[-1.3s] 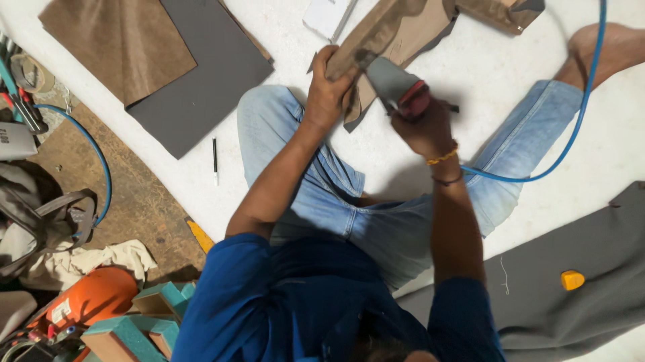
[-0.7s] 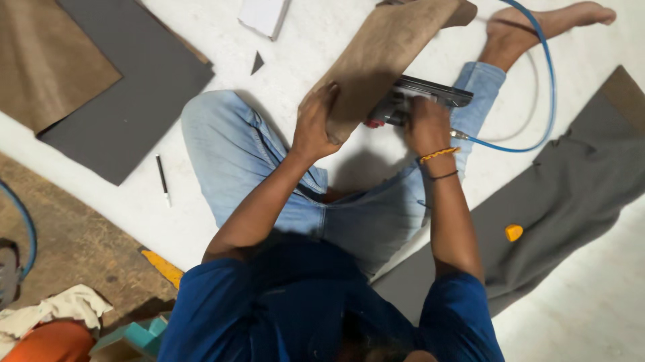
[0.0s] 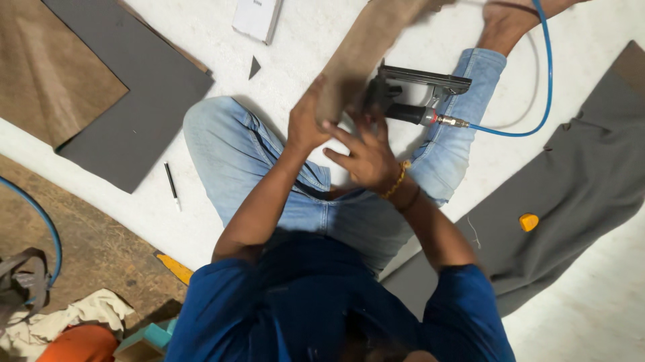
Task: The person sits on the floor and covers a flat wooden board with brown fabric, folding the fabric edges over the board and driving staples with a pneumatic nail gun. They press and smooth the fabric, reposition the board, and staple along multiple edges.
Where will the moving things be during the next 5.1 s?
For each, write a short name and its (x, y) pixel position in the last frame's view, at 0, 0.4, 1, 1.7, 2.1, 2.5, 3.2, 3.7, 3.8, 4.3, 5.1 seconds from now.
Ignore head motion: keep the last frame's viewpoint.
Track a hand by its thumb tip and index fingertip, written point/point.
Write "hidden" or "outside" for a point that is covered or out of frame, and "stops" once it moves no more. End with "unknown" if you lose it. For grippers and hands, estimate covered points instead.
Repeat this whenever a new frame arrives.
board covered in brown fabric: (365, 52) (380, 78) (328, 89) (304, 98) (364, 104) (359, 94) (350, 118) (334, 115) (330, 113) (327, 114) (312, 102)
left hand: (335, 114)/(320, 78) (353, 154)/(363, 115) (283, 95)/(284, 76) (262, 110)/(272, 98) (312, 133)/(330, 130) (330, 153)/(340, 158) (369, 69)/(371, 46) (350, 52)/(355, 36) (350, 55)/(357, 44) (347, 78)/(367, 60) (332, 40)/(342, 39)
right hand: (349, 150)/(337, 138) (378, 121)/(394, 104) (398, 106)/(397, 79) (375, 169)/(378, 160) (396, 119)/(393, 111) (405, 72)/(396, 72) (399, 79)/(388, 70) (387, 83)/(371, 75) (380, 79)/(364, 71) (365, 82)/(352, 75) (358, 71)/(344, 69)

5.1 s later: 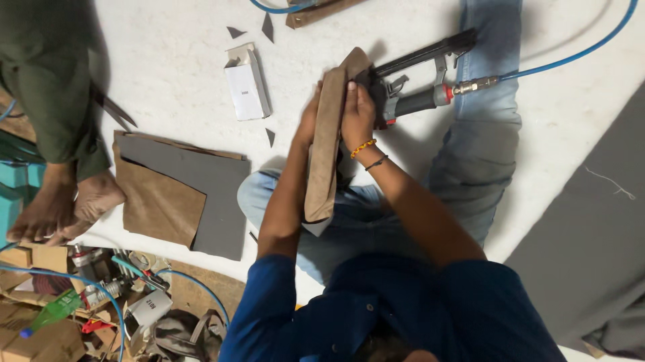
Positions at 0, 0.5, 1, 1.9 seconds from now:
board covered in brown fabric: (328, 136) (329, 139) (319, 129) (310, 131)
pneumatic staple gun with blue hose: (413, 80) (413, 80) (413, 80) (349, 80)
left hand: (313, 78)/(328, 65) (332, 109)/(326, 70) (300, 116)/(310, 73) (293, 115)/(297, 82)
right hand: (353, 86)/(343, 90) (340, 81)/(331, 78) (355, 96)/(366, 88) (358, 101)/(360, 88)

